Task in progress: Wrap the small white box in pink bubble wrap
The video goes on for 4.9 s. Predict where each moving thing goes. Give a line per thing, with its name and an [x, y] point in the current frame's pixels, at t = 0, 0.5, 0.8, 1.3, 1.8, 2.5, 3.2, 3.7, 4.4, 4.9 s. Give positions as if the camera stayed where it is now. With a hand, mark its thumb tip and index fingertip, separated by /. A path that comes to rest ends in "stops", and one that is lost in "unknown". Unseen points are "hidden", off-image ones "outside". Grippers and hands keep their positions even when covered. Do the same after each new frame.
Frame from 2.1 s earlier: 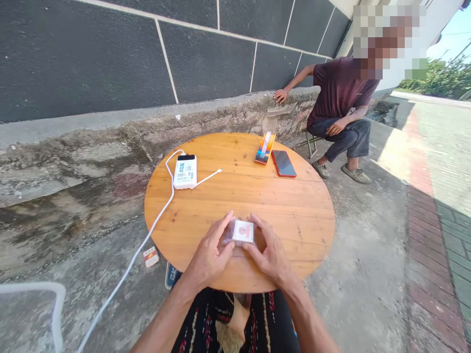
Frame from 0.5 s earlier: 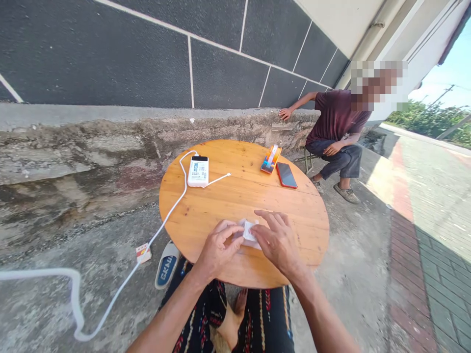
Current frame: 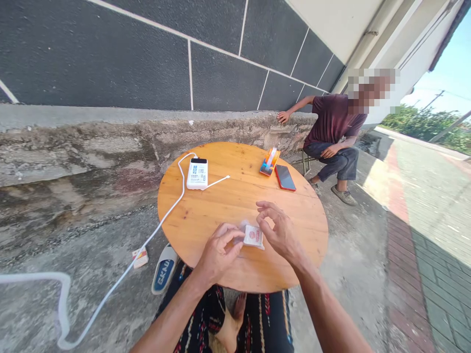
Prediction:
small white box with red logo: [252, 235] [252, 239] [256, 244] [258, 249] [258, 250] [258, 224] stops
pink bubble wrap sheet: [252, 235] [251, 237] [256, 238] [260, 235] [263, 228] [263, 229] [269, 224] [263, 215] [261, 230] [258, 233]
left hand: [239, 243]/[247, 237] [246, 247]/[249, 236] [244, 253]/[250, 246] [248, 257]/[258, 235] [253, 260]/[261, 247] [249, 208]/[250, 213] [254, 209]/[251, 211] [234, 196]/[231, 202] [241, 256]/[239, 257] [244, 183]/[241, 183]
right hand: [261, 219]/[259, 224] [262, 225]/[260, 232] [270, 216]/[268, 220] [270, 195]/[268, 199] [274, 181]/[272, 186] [276, 211]/[273, 216] [284, 210]/[283, 216] [287, 207]/[283, 213] [294, 268]/[289, 273] [274, 193]/[274, 196]

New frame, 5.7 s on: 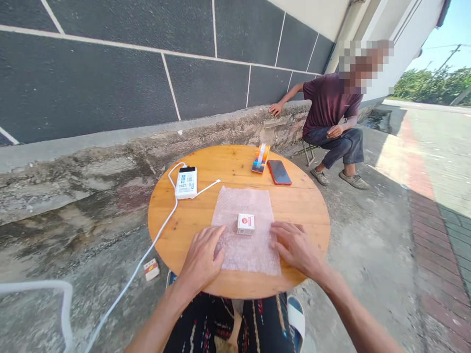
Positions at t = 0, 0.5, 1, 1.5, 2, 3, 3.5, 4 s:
small white box with red logo: [246, 224] [252, 221] [298, 222] stops
left hand: [219, 248]/[227, 228] [218, 250]/[226, 230] [217, 250]/[226, 231] [217, 248]/[226, 236] [217, 250]/[227, 239] unknown
right hand: [274, 241]/[269, 233] [254, 229]/[247, 210] [296, 230]/[293, 213] [265, 258]/[260, 246] [266, 256]/[261, 247] [265, 252]/[260, 245] stops

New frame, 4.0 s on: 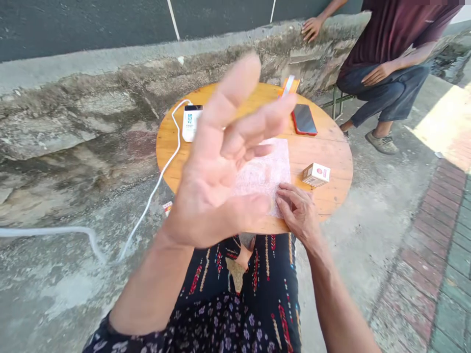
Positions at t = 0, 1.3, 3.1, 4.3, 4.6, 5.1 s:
small white box with red logo: [316, 175] [316, 175] [316, 175] [316, 175] [318, 175] [278, 177]
right hand: [280, 199]/[276, 193] [277, 179]/[273, 169] [300, 242]/[305, 247] [337, 190]/[348, 171] [317, 184]/[328, 165] [283, 188]/[288, 168]

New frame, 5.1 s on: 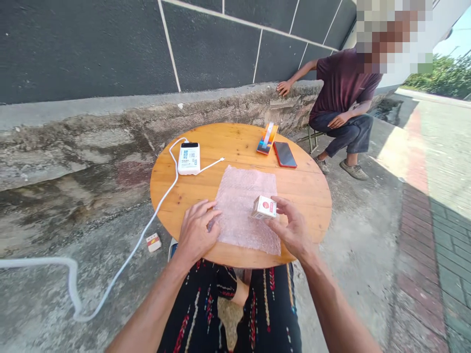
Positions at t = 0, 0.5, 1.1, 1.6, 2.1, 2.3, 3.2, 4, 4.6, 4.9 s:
small white box with red logo: [264, 208] [246, 204] [243, 204] [247, 207] [247, 207] [247, 207] [247, 207] [253, 216] [258, 213] [256, 214]
left hand: [213, 222]/[223, 213] [212, 223]/[222, 213] [212, 224]/[222, 214] [212, 223]/[222, 214] [213, 222]/[221, 213] [221, 230]/[225, 218] [232, 242]/[242, 243] [238, 242]/[245, 246] [244, 231]/[247, 239] [245, 224]/[248, 230]
right hand: [269, 218]/[273, 199] [252, 213]/[252, 195] [250, 214]/[250, 195] [256, 216]/[257, 196] [257, 243]/[251, 244] [259, 238]/[254, 242] [262, 225]/[260, 204] [258, 226]/[251, 208] stops

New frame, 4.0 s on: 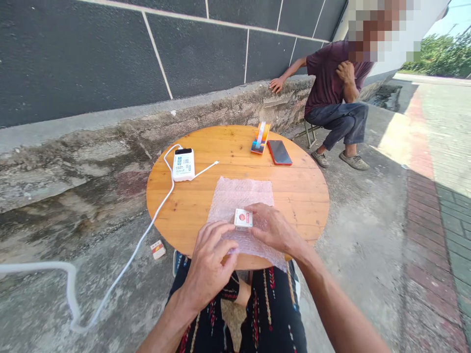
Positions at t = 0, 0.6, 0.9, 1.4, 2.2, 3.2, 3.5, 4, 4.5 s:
small white box with red logo: [244, 219] [248, 215] [247, 216] [251, 214] [248, 223] [241, 228] [242, 230] stops
pink bubble wrap sheet: [244, 218] [244, 212] [243, 210] [245, 206] [244, 212] [239, 211] stops
left hand: [231, 245]/[237, 249] [236, 234]/[239, 241] [237, 226]/[240, 233] [241, 213]/[245, 216] [238, 221]/[242, 215] [204, 247]/[200, 236] [217, 237]/[212, 232] [223, 227]/[220, 231] [229, 224]/[212, 212]
right hand: [252, 228]/[243, 210] [255, 226]/[247, 210] [254, 226]/[245, 211] [271, 223]/[270, 205] [282, 236]/[273, 224] [250, 233]/[246, 233] stops

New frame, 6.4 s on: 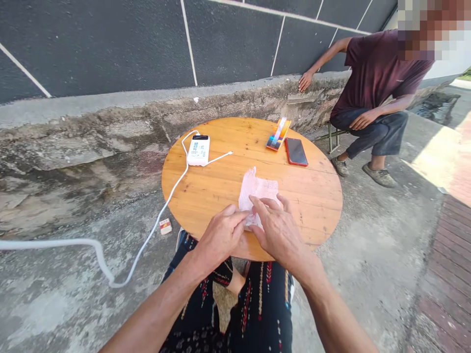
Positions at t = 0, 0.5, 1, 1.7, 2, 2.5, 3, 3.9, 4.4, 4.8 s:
pink bubble wrap sheet: [257, 197] [257, 201] [261, 206] [259, 205] [259, 204] [258, 203] [254, 202] [249, 199] stops
left hand: [244, 220]/[254, 220] [246, 219]/[245, 228] [245, 220]/[248, 227] [244, 220]/[247, 228] [245, 219]/[247, 228] [247, 220]/[251, 227] [246, 221]/[251, 228] [243, 222]/[251, 228] [249, 215]/[247, 211] [250, 219]/[252, 217]
right hand: [258, 221]/[250, 197] [264, 218]/[263, 199] [282, 227]/[284, 222] [270, 222]/[272, 225] [266, 220]/[271, 222] [265, 217]/[269, 223] [260, 208]/[262, 216] [253, 220]/[249, 211] [253, 224]/[246, 216] [258, 224]/[244, 218]

